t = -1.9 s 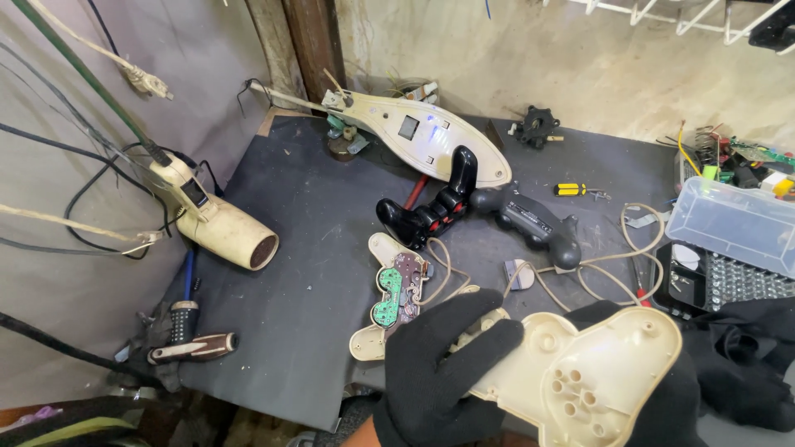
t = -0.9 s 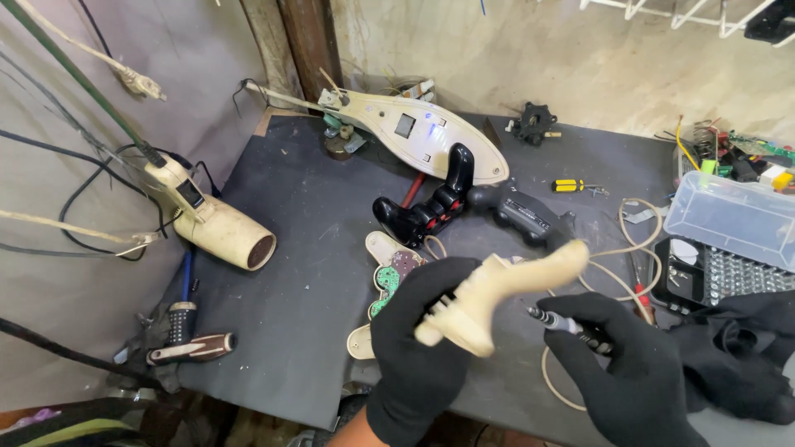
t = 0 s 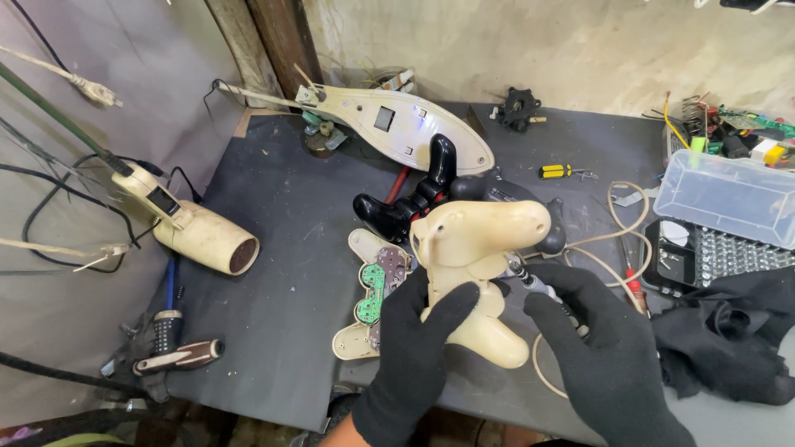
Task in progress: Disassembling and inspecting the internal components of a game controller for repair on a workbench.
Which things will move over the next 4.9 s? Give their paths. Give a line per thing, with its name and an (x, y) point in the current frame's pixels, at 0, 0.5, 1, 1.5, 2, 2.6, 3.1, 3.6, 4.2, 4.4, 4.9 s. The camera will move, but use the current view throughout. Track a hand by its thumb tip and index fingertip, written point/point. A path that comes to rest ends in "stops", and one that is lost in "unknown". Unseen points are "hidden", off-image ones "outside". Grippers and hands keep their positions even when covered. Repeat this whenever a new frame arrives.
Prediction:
empty cream controller shell: (472, 273) (478, 270) (496, 253) (580, 304) (637, 279) (599, 311) (585, 299) (563, 283) (554, 285) (555, 289) (553, 292)
silver and black precision screwdriver: (543, 292) (545, 289) (617, 255) (651, 263) (773, 267) (729, 310) (685, 308) (661, 303) (652, 312) (646, 316) (646, 317)
left hand: (471, 289)/(480, 271) (473, 283)/(480, 267) (477, 280)/(459, 225) (560, 343)/(564, 301) (491, 306)/(496, 287) (537, 345)/(511, 342) (538, 345)/(521, 350) (553, 340)/(541, 336) (546, 296)/(547, 280) (543, 291)/(543, 288) (543, 292)/(539, 288)
right hand: (539, 301)/(535, 274) (544, 297)/(539, 278) (632, 267)/(604, 247) (619, 284)/(608, 275) (714, 273)/(706, 246) (684, 322)/(679, 321) (662, 319)/(657, 324) (630, 304)/(620, 324) (605, 308)/(601, 322) (602, 311)/(624, 346) (604, 312)/(604, 332)

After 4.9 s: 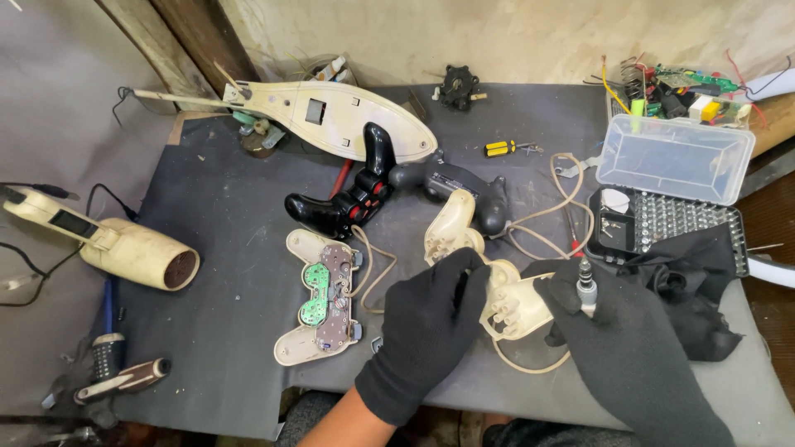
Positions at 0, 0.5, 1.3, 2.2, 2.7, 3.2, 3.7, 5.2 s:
empty cream controller shell: (494, 273) (494, 275) (484, 266) (481, 273) (489, 277) (534, 241) (514, 235) (527, 226)
silver and black precision screwdriver: (586, 289) (592, 284) (593, 274) (574, 282) (593, 280) (657, 272) (628, 266) (556, 249)
left hand: (481, 275)/(478, 271) (479, 279)/(475, 266) (456, 257)/(459, 260) (467, 267)/(464, 263) (476, 278)/(473, 266) (465, 271)/(464, 260) (483, 275)/(493, 242) (488, 278)/(497, 257)
right hand: (546, 288)/(549, 308) (546, 281)/(543, 309) (544, 274)/(537, 281) (536, 284)/(517, 282) (544, 281)/(582, 322) (592, 272)/(637, 316) (572, 264)/(603, 298) (527, 259)/(522, 267)

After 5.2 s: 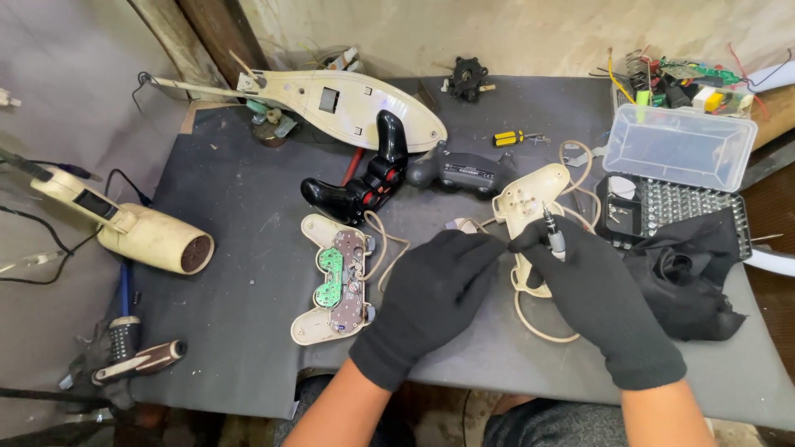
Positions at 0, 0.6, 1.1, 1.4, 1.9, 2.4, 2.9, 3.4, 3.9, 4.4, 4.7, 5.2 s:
empty cream controller shell: (528, 211) (540, 234) stops
cream controller half with circuit boards: (337, 278) (337, 278) (337, 278) (337, 278) (337, 278) (337, 278) (337, 278) (334, 281) (337, 278) (334, 280) (328, 281) (311, 282)
silver and black precision screwdriver: (555, 237) (537, 249) (473, 279) (452, 283) (496, 299) (491, 291) (457, 299) (387, 310) (388, 313) (400, 307) (406, 306) (418, 292)
small grey trigger button: hidden (397, 326) (397, 330) (397, 332) hidden hidden hidden (479, 305) stops
left hand: (491, 264)/(499, 244) (397, 256)/(408, 236) (416, 329)/(377, 334) (397, 343)/(380, 342) (420, 330)/(427, 314) (443, 311)/(453, 291) (294, 260)/(288, 242) (327, 257)/(338, 265) (335, 270)/(339, 258) (329, 268)/(342, 259) (331, 271)/(343, 249) (312, 269)/(326, 253)
right hand: (527, 246)/(523, 255) (518, 257)/(508, 257) (459, 284)/(460, 276) (445, 287)/(439, 262) (477, 308)/(492, 307) (474, 298)/(493, 295) (444, 295)/(430, 271) (404, 318)/(382, 274) (400, 324)/(373, 277) (397, 313)/(372, 271) (378, 303)/(361, 273) (385, 291)/(380, 291)

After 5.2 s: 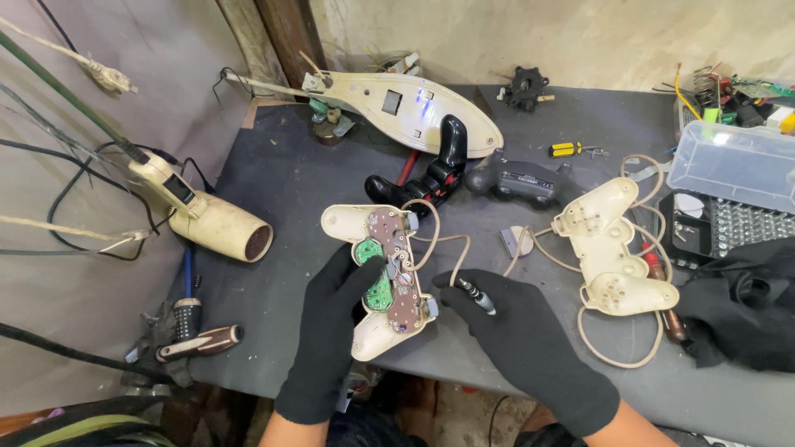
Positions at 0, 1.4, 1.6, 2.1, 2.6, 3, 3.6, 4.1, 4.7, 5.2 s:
cream controller half with circuit boards: (384, 277) (418, 271) (418, 274) (415, 289) (385, 279) (393, 279) (431, 290) (432, 296) (426, 285) (421, 292)
silver and black precision screwdriver: (478, 297) (490, 286) (491, 284) (481, 292) (510, 270) (463, 306) (514, 279) (511, 275) (513, 275) (556, 282)
left hand: (378, 265)/(389, 251) (414, 278)/(404, 241) (403, 279)/(406, 237) (395, 266)/(401, 246) (361, 242)/(373, 240) (353, 252)/(367, 238) (368, 301)/(394, 257) (424, 321)/(432, 302) (416, 301)/(425, 288) (421, 314)/(423, 302)
right hand: (446, 292)/(438, 293) (454, 278)/(442, 284) (458, 275)/(448, 286) (452, 288)/(442, 279) (474, 260)/(458, 253) (430, 300)/(436, 257) (473, 274)/(466, 255) (472, 269)/(463, 255) (489, 273)/(473, 255) (531, 267)/(512, 291)

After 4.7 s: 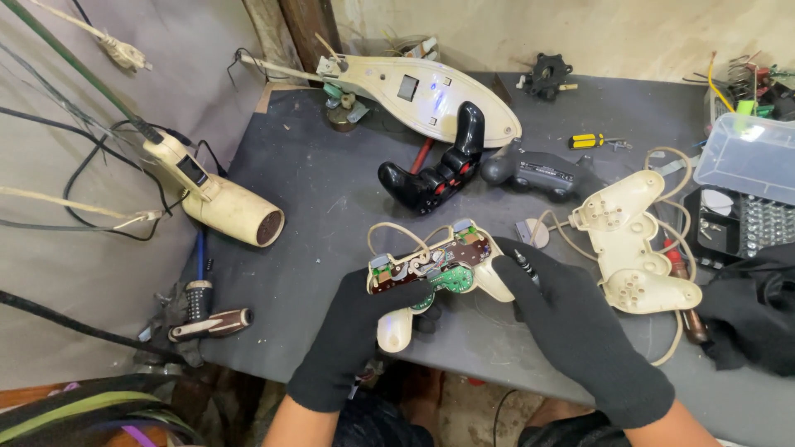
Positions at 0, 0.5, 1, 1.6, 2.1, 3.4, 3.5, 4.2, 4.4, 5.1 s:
cream controller half with circuit boards: (435, 273) (430, 282) (425, 281) (420, 269) (423, 275) (417, 270) stops
silver and black precision screwdriver: (525, 266) (571, 274) (516, 315) (470, 315) (486, 293) (481, 306) stops
left hand: (424, 288)/(434, 276) (429, 302)/(431, 290) (424, 302)/(425, 275) (416, 293)/(421, 269) (408, 288)/(417, 269) (416, 286)/(407, 264) stops
right hand: (501, 263)/(485, 244) (545, 257)/(523, 282) (488, 301)/(467, 326) (446, 326)/(459, 331) (487, 304)/(484, 290) (499, 315)/(482, 294) (494, 315)/(478, 291) stops

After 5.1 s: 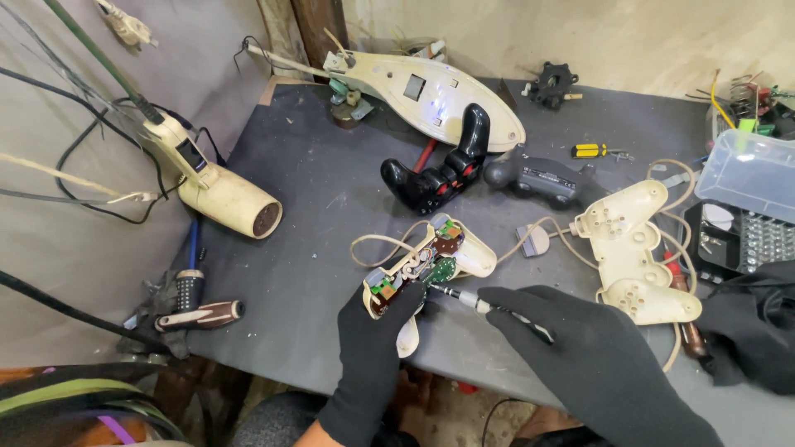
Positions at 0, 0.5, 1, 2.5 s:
silver and black precision screwdriver: (484, 307) (490, 309) (485, 314) (475, 322)
right hand: (500, 322)/(484, 293) (505, 322)/(486, 293) (501, 327)/(484, 298) (480, 331)/(476, 317)

